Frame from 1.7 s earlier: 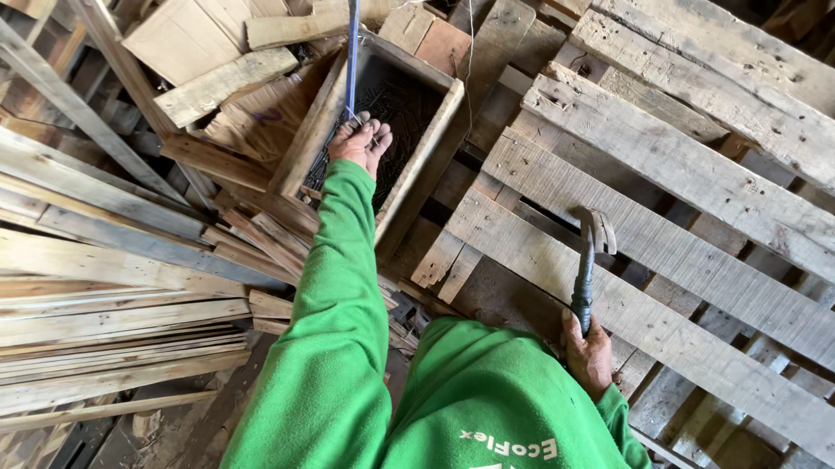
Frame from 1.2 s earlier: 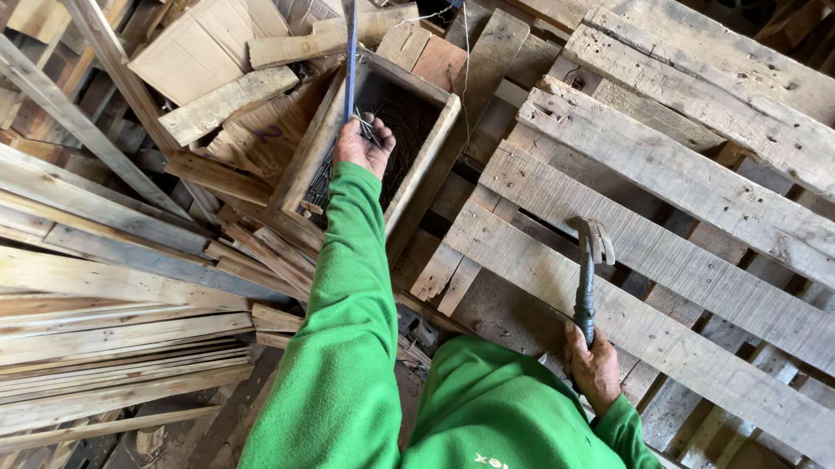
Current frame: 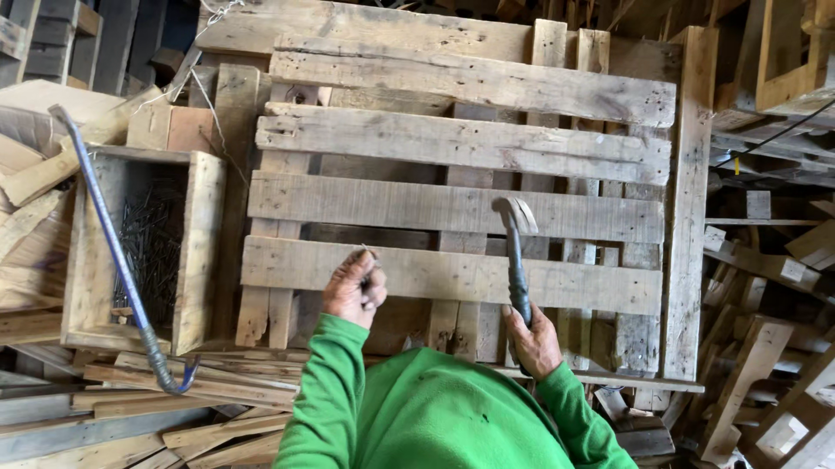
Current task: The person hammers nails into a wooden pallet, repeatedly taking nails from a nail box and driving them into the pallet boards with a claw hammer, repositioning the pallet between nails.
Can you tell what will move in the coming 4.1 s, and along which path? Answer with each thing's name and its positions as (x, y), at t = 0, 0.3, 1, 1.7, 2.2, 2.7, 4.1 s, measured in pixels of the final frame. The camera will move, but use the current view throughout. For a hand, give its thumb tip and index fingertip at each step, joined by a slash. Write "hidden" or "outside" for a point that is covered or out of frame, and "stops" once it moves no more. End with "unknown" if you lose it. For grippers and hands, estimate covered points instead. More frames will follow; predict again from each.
claw hammer: (515, 261) (546, 240) (564, 217) (553, 150) (554, 186) (546, 140) (513, 107)
bunch of nails: (364, 267) (405, 200) (465, 61) hidden hidden hidden (458, 74)
left hand: (360, 256)/(370, 261) (421, 199)/(418, 200) (469, 62)/(460, 61) (445, 46)/(439, 43) unknown
right hand: (507, 311)/(507, 317) (543, 292)/(538, 298) (556, 248)/(557, 254) (548, 198)/(545, 209) (549, 183)/(545, 193) (540, 179)/(540, 186) (517, 147)/(516, 169)

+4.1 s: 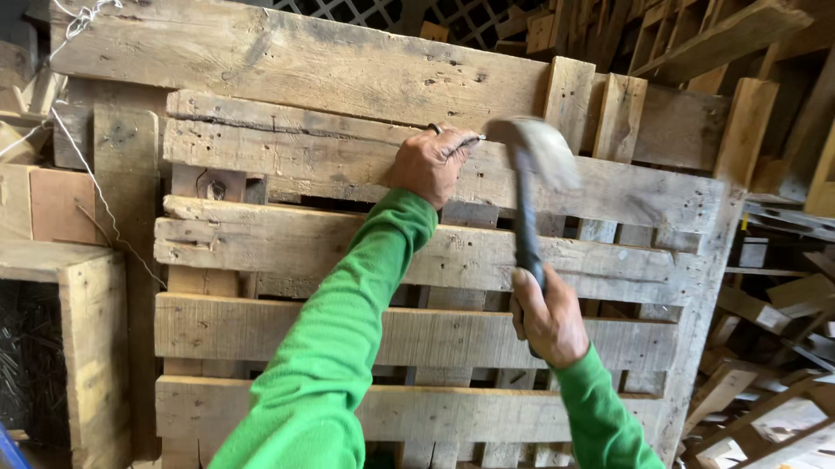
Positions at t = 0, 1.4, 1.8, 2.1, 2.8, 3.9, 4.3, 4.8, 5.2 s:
claw hammer: (526, 215) hidden (641, 190) (544, 246) (575, 245) outside (812, 344) (612, 241) (536, 319)
bunch of nails: (454, 143) (401, 119) (391, 111) (437, 151) (480, 159) (413, 156) (409, 161) (402, 158) (383, 205)
left hand: (475, 148)/(473, 135) (412, 108)/(410, 117) (399, 91)/(401, 101) (427, 127)/(436, 136) (498, 167)/(495, 156) (417, 157)/(409, 132) (412, 160)/(413, 145) (414, 151)/(408, 142) (404, 194)/(402, 201)

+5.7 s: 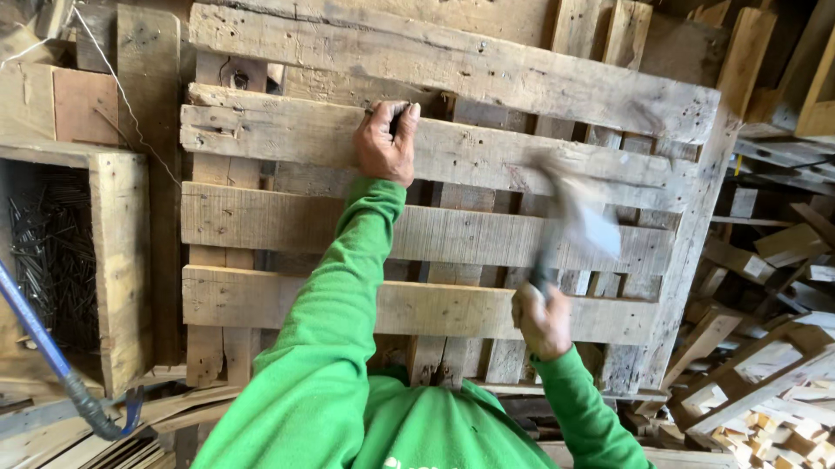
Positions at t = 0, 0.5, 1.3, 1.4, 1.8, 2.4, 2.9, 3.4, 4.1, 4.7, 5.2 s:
claw hammer: (555, 234) (499, 249) (661, 293) (515, 234) (610, 221) (528, 249) (532, 247) (599, 233) (443, 106) (707, 217) (406, 89)
bunch of nails: (397, 120) (427, 121) (436, 106) (437, 106) (424, 108) (463, 122) (447, 107) (435, 110) (415, 129) (424, 96) hidden
left hand: (414, 107)/(406, 110) (434, 123)/(423, 125) (435, 110)/(423, 112) (435, 106)/(423, 101) (430, 107)/(425, 102) (473, 121)/(470, 113) (467, 107)/(464, 102) (453, 102)/(446, 102) (425, 105)/(418, 96) (434, 80)/(427, 83) (438, 85)/(429, 86)
right hand: (536, 284)/(532, 288) (502, 312)/(501, 330) (562, 303)/(553, 300) (528, 271)/(525, 287) (545, 266)/(541, 266) (527, 298)/(514, 313) (526, 298)/(523, 297) (678, 320)/(639, 289) (370, 68)/(379, 61) outside/(813, 202) (410, 73)/(389, 90)

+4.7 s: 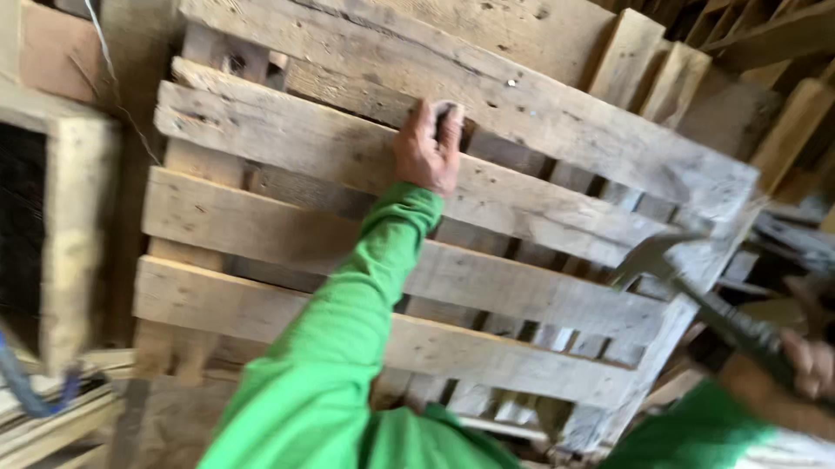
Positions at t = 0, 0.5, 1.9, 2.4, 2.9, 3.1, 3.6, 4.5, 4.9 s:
claw hammer: (711, 310) (422, 127) (568, 342) (546, 304) (548, 291) (543, 272) (562, 264) (698, 377) (604, 314)
bunch of nails: (442, 121) hidden (490, 157) (495, 161) (502, 183) (501, 186) (466, 131) (469, 129) (457, 142)
left hand: (456, 107)/(449, 107) (460, 111)/(450, 109) (502, 166)/(505, 156) (508, 171)/(510, 159) (512, 191)/(517, 180) (508, 188)/(520, 175) (467, 132)/(472, 115) (483, 128)/(480, 118) (476, 149)/(468, 142)
right hand: outside/(825, 327) (430, 111)/(403, 122) (564, 403)/(537, 380) (507, 354)/(500, 356) (512, 347)/(497, 347) (529, 334)/(513, 339) (552, 315)/(533, 332) (581, 365)/(559, 350) (552, 367)/(526, 367)

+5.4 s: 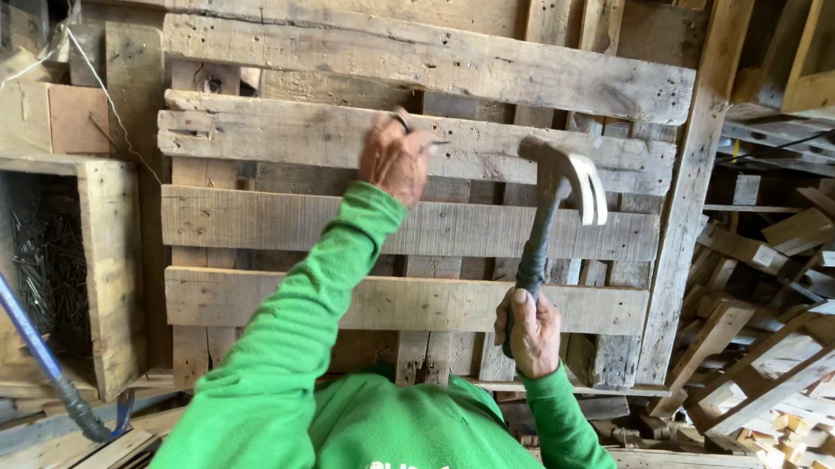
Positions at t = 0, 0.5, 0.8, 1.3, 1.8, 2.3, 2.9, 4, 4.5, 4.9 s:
claw hammer: (541, 228) (574, 244) (630, 216) (735, 222) (725, 179) (567, 217) (677, 235) (481, 281) (388, 233) (347, 231)
bunch of nails: (428, 142) (460, 165) hidden hidden hidden hidden hidden hidden hidden hidden
left hand: (423, 148)/(424, 144) (468, 166)/(470, 157) (448, 138)/(454, 119) (433, 89)/(401, 42) (437, 88)/(402, 40) (431, 67)/(405, 20) outside (381, 249)/(378, 227) (227, 236)/(217, 223) (80, 220)/(78, 221)
right hand: (519, 287)/(506, 303) (530, 304)/(515, 313) (597, 313)/(565, 313) (657, 283)/(629, 292) (649, 284)/(631, 283) (530, 289)/(520, 305) (572, 289)/(557, 274) (478, 327)/(477, 343) (393, 292)/(405, 303) (361, 290)/(392, 281)

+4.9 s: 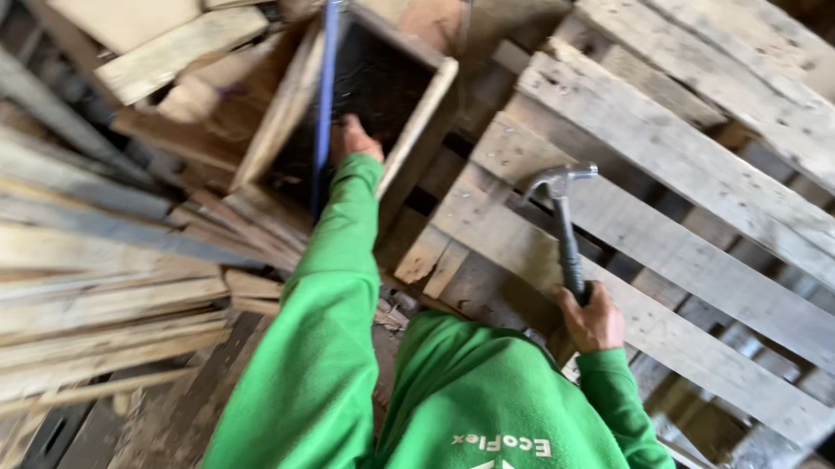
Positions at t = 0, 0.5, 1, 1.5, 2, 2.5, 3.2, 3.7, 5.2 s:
claw hammer: (565, 232) (561, 242) (554, 245) (563, 227) (567, 232) (705, 362) (641, 356) (675, 363) outside
bunch of nails: hidden hidden (339, 136) (351, 129) (464, 179) (589, 314) (626, 326) (657, 235) (665, 223)
left hand: (361, 113)/(351, 112) (370, 141)/(367, 145) (346, 139)/(348, 127) (335, 98)/(351, 115) (463, 147)/(476, 154) (599, 285)/(609, 295) (639, 305)/(637, 318) (669, 249)/(669, 242) (679, 221)/(675, 217)
right hand: (557, 288)/(580, 293) (551, 296)/(572, 300) (550, 304)/(573, 313) (553, 284)/(574, 290) (565, 288)/(587, 294) (653, 389)/(633, 398) (613, 388)/(603, 391) (649, 399)/(632, 398) outside/(825, 460)

